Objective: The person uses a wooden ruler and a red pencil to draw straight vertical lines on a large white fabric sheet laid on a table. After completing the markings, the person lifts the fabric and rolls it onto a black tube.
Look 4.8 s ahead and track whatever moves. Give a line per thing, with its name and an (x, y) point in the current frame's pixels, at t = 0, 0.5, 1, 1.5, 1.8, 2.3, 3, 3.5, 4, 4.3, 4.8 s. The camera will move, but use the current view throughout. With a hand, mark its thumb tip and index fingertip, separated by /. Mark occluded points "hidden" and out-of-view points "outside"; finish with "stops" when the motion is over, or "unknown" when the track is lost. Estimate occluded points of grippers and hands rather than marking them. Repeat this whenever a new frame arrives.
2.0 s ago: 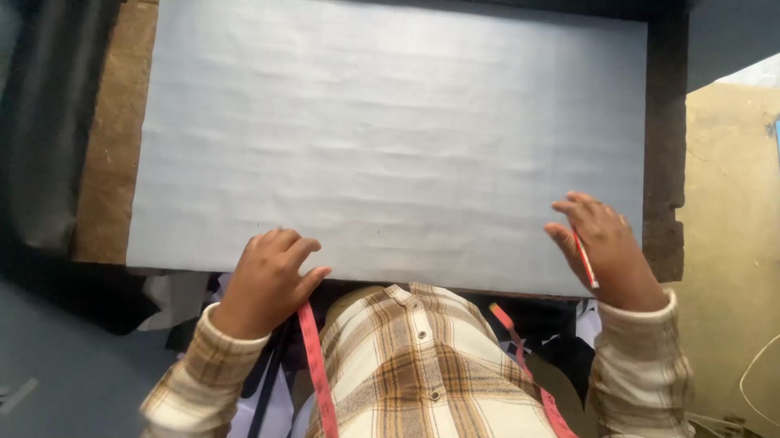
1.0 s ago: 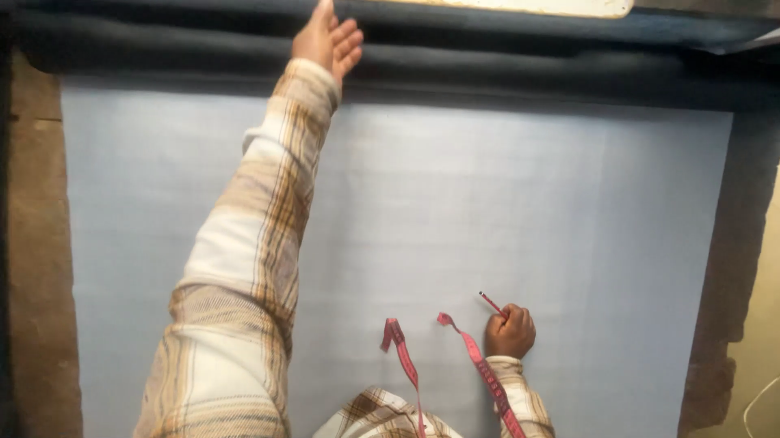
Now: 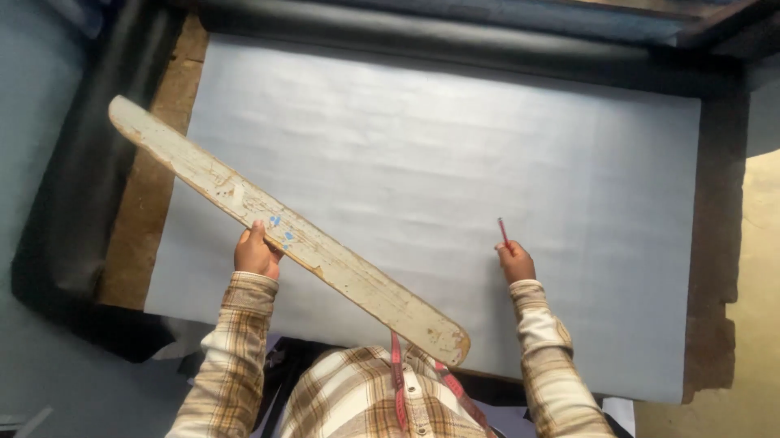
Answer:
long white wooden ruler: (283, 229) (277, 222) (279, 207) (278, 194) (273, 194) (274, 213) (277, 193) stops
red pencil: (505, 237) (393, 308) (267, 389) (263, 355) (256, 348) stops
left hand: (255, 224)/(257, 221) (263, 201)/(274, 207) (278, 190)/(271, 202) (265, 211)/(258, 190) (264, 218)/(260, 193) (265, 217)/(263, 195) (281, 216)/(266, 193) (291, 207)/(264, 179) (294, 208)/(273, 180) stops
right hand: (497, 245)/(496, 248) (310, 383)/(306, 372) (244, 398)/(246, 392) (249, 357)/(248, 356) (243, 351)/(240, 352) (245, 349)/(243, 352) (252, 347)/(256, 357) stops

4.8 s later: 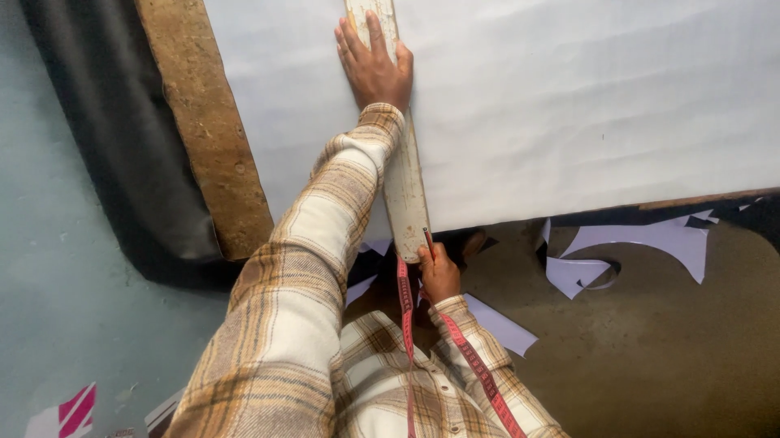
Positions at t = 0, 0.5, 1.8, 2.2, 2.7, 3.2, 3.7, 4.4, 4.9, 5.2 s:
long white wooden ruler: (375, 32) (387, 39) (395, 67) (372, 20) (367, 16) (367, 12) (371, 4) (369, 7) (377, 20) (384, 36)
red pencil: (430, 245) (436, 248) (437, 227) (495, 218) (509, 174) outside outside outside (491, 369) (510, 326)
left hand: (397, 44)/(368, 12) (408, 41)/(373, 20) (401, 38)/(373, 32) (389, 28)/(374, 0) (398, 30)/(372, 0) (385, 30)/(373, 3) (389, 27)/outside (384, 27)/outside (402, 27)/(373, 2) (413, 59)/(386, 38)
right hand: (421, 249)/(426, 256) (424, 248)/(421, 246) (423, 241)/(426, 238) (487, 230)/(476, 239) (489, 169)/(485, 169) outside outside outside (486, 368)/(482, 366) (504, 328)/(495, 325)

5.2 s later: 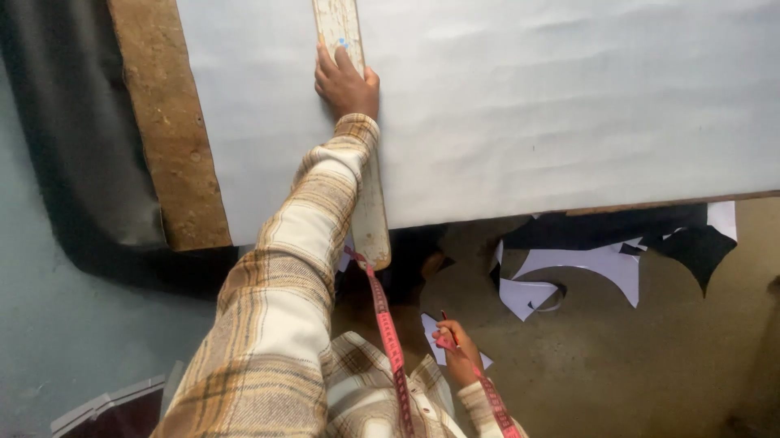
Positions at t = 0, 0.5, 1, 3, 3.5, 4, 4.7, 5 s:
long white wooden ruler: (341, 51) (438, 163) (481, 72) (485, 63) (484, 66) (484, 40) outside outside
red pencil: (450, 332) (478, 313) (506, 293) (528, 251) (526, 250) stops
left hand: (367, 74)/(342, 52) (458, 192)/(436, 170) (505, 85)/(485, 60) unknown
right hand: (444, 333)/(437, 332) (450, 342)/(446, 349) (491, 278)/(482, 280) (516, 232)/(505, 241) (514, 232)/(505, 244) (516, 232)/(506, 243) (515, 232)/(502, 240) (514, 232)/(501, 239)

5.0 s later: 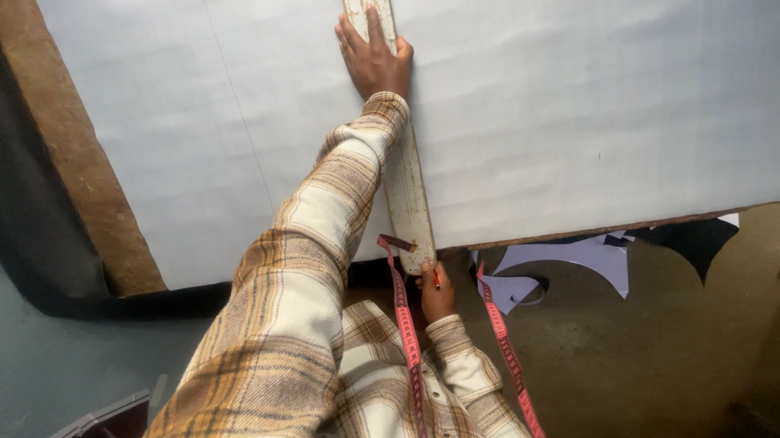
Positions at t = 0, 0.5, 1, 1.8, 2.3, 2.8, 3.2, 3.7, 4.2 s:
long white wooden ruler: (373, 30) (372, 30) (365, 21) (371, 8) (369, 12) (377, 7) (380, 33) (499, 93) (547, 21)
red pencil: (436, 279) (435, 279) (505, 239) outside outside (487, 352) (508, 317) (525, 326) (577, 266)
left hand: (396, 41)/(368, 7) (397, 39)/(367, 7) (386, 40)/(373, 10) (395, 41)/(377, 3) (393, 42)/(376, 4) (394, 31)/outside (410, 55)/(388, 20) (522, 121)/(511, 82) (550, 17)/outside
right hand: (425, 265)/(420, 267) (425, 265)/(420, 271) (506, 227)/(488, 241) outside outside (476, 341)/(467, 336) (500, 318)/(494, 311) (513, 311)/(502, 313) (563, 253)/(551, 261)

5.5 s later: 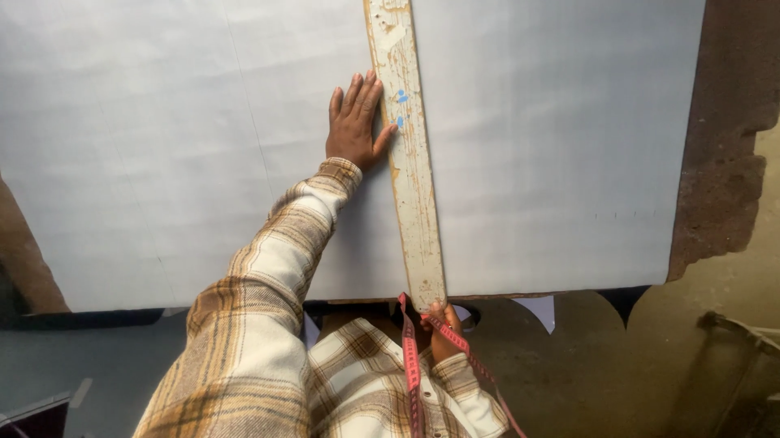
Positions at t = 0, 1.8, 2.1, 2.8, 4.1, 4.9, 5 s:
long white wooden ruler: (402, 107) (405, 124) (401, 116) (401, 102) (401, 76) (394, 61) (396, 57)
red pencil: (450, 319) (441, 317) (440, 315) (436, 316) (442, 312) outside outside
right hand: (437, 304)/(427, 302) (431, 301)/(426, 294) (431, 298)/(425, 298) (427, 301)/(426, 303) (429, 302)/(434, 317) outside outside

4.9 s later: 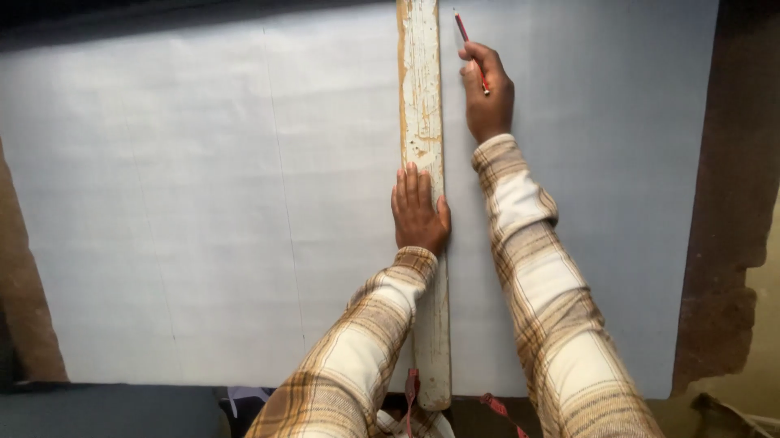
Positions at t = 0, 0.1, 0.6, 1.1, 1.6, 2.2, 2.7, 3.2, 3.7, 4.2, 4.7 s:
long white wooden ruler: (423, 183) (425, 180) (424, 183) (427, 175) (428, 180) (478, 285) (540, 267) (615, 223) (635, 206) (639, 203) (625, 187)
red pencil: (472, 52) (465, 25) (464, 4) (474, 325) outside outside outside outside (656, 423) (662, 423) (628, 413)
left hand: (440, 197)/(425, 172) (439, 198)/(426, 171) (439, 199)/(426, 171) (438, 190)/(429, 167) (450, 194)/(427, 166) (500, 326)/(481, 285) (554, 309)/(556, 269) (606, 197)/(584, 167) (625, 206)/(616, 172) (628, 206)/(613, 170) (658, 179)/(617, 145)
right hand: (472, 66)/(466, 50) (463, 37)/(461, 20) (457, 4)/outside (475, 334)/(465, 320) outside outside outside (627, 417)/(613, 426) (647, 405)/(630, 417) (656, 405)/(635, 418) (623, 398)/(614, 405)

